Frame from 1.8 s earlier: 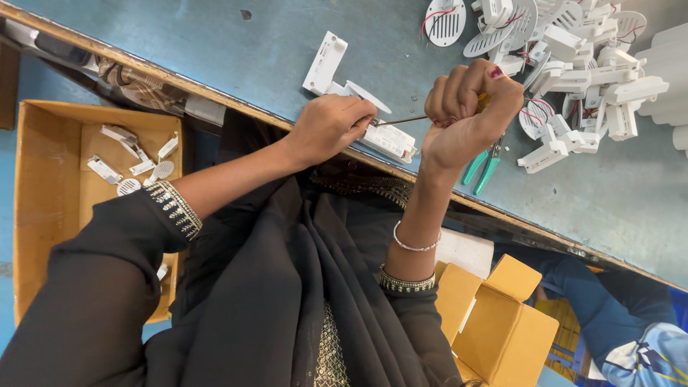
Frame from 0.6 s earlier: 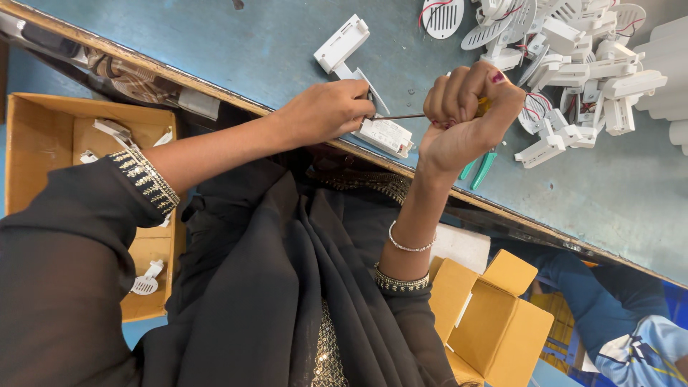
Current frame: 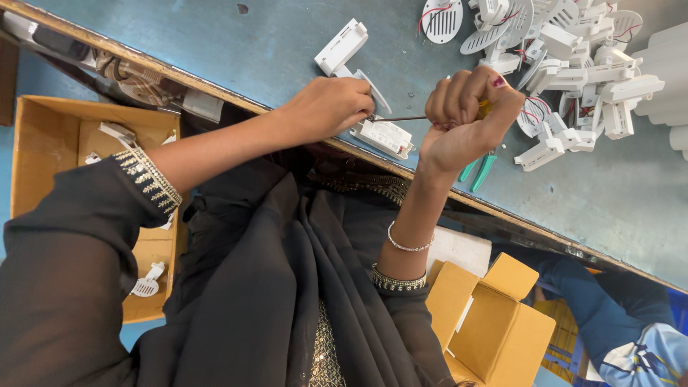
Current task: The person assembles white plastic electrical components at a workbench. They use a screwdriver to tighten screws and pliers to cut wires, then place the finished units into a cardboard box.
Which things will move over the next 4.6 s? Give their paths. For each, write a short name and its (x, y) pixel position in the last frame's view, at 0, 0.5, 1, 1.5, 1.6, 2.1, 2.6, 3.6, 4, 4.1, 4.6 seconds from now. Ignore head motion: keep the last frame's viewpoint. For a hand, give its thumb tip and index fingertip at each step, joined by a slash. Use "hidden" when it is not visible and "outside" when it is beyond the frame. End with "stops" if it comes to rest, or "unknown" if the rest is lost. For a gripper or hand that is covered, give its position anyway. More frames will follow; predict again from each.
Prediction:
yellow-handled screwdriver: (432, 116) (434, 116) (435, 114) (446, 131) (414, 149) (448, 98) (453, 78) stops
white light fixture with vented disc and driver box: (361, 86) (363, 86) (363, 86) (368, 84) (372, 83) (369, 72) (364, 74) (356, 84) stops
small grey plastic cover: hidden hidden hidden hidden hidden hidden hidden (429, 108) (407, 111) (406, 113) (395, 122)
left hand: (365, 118)/(364, 113) (356, 111)/(365, 111) (361, 120)/(367, 116) (365, 112)/(375, 104) (364, 112)/(376, 104) (358, 113)/(370, 92) (361, 125)/(364, 93) (360, 129)/(363, 98) stops
right hand: (513, 82)/(475, 116) (513, 79)/(476, 117) (512, 81)/(475, 116) (435, 130)/(439, 117) (388, 144)/(405, 114) (413, 98)/(432, 92) outside (427, 107)/(423, 92) (403, 110)/(404, 100) (402, 113)/(403, 102) (396, 127)/(402, 119)

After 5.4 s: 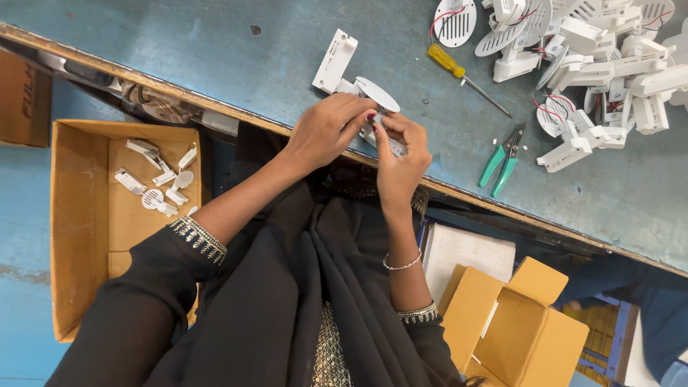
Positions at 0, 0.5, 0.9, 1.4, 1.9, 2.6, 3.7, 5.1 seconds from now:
right hand: (377, 127)/(386, 118) (382, 127)/(385, 112) (382, 127)/(380, 114) (371, 139)/(376, 123) (370, 140)/(393, 116) (383, 126)/(395, 103) (386, 122)/(392, 103) (379, 125)/(391, 105)

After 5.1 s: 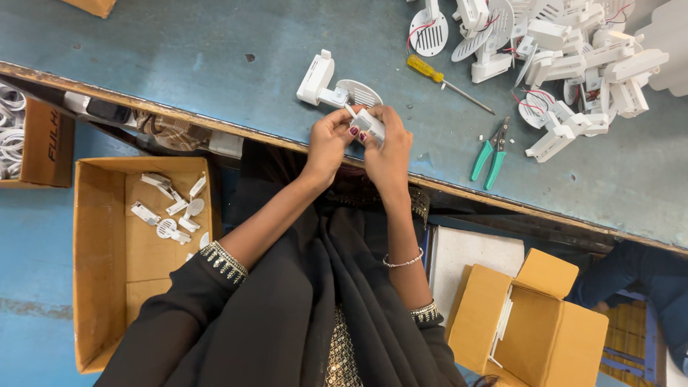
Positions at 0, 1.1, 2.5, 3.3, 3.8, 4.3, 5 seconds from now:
white light fixture with vented disc and driver box: (344, 99) (300, 122) (194, 220) (206, 186) stops
white light fixture with vented disc and red wires: (429, 24) (429, 24) (429, 24) (429, 24) (429, 24) (429, 24) outside
left hand: (358, 128)/(363, 108) (305, 133)/(310, 124) (200, 213)/(184, 217) (219, 203)/(225, 205) (321, 86)/(328, 91) (356, 99)/(353, 100) (356, 102)/(352, 102)
right hand: (364, 134)/(372, 115) (307, 179)/(304, 152) (414, 150)/(414, 142) (429, 151)/(426, 143) (440, 150)/(434, 141) (476, 40)/(488, 47) (418, 15)/(429, 16)

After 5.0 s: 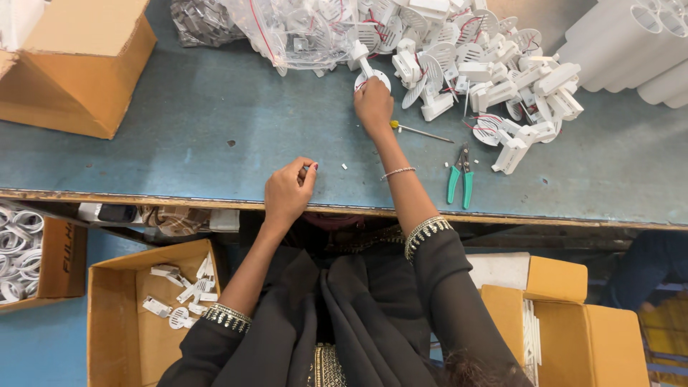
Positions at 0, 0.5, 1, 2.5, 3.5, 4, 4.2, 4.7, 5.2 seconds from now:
white light fixture with vented disc and red wires: (367, 69) (353, 72) (292, 151) (305, 149) (300, 150) (299, 152) (299, 152) (288, 149) (282, 159)
left hand: (315, 167)/(312, 168) (313, 164)/(311, 165) (316, 174)/(330, 135) (339, 166)/(342, 161) (342, 168)/(341, 165) (335, 168)/(335, 165) (335, 169)/(335, 165) (325, 168)/(324, 162) (321, 179)/(318, 172)
right hand: (358, 90)/(367, 89) (353, 82)/(356, 84) (322, 152)/(319, 148) (346, 172)/(348, 166) (351, 162)/(350, 163) (426, 168)/(428, 163) (356, 171)/(354, 163) (338, 162)/(335, 160) (337, 167)/(334, 167)

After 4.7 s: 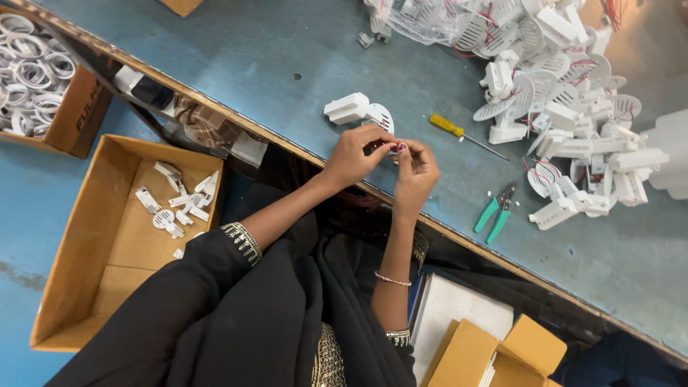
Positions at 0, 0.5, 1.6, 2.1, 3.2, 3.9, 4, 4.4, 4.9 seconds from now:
white light fixture with vented disc and red wires: (362, 113) (350, 121) (377, 127) (373, 137) (382, 147) (381, 148) (381, 147) (380, 147) (375, 129)
green-handled cutting pliers: (498, 212) (498, 212) (512, 213) (505, 216) (409, 232) (412, 227) (415, 227) (414, 227) (454, 224)
left hand: (391, 147)/(391, 141) (383, 156)/(382, 149) (408, 157)/(407, 156) (407, 167)/(407, 168) (400, 186)/(406, 183) (402, 187)/(405, 185) (402, 186)/(406, 185) (403, 185)/(406, 184) (398, 163)/(402, 161)
right hand: (404, 147)/(402, 143) (400, 151)/(397, 150) (511, 221)/(535, 232) (512, 221)/(499, 210) (398, 240)/(398, 199) (430, 224)/(400, 203) (439, 229)/(403, 201) (417, 228)/(403, 199) (465, 220)/(446, 198)

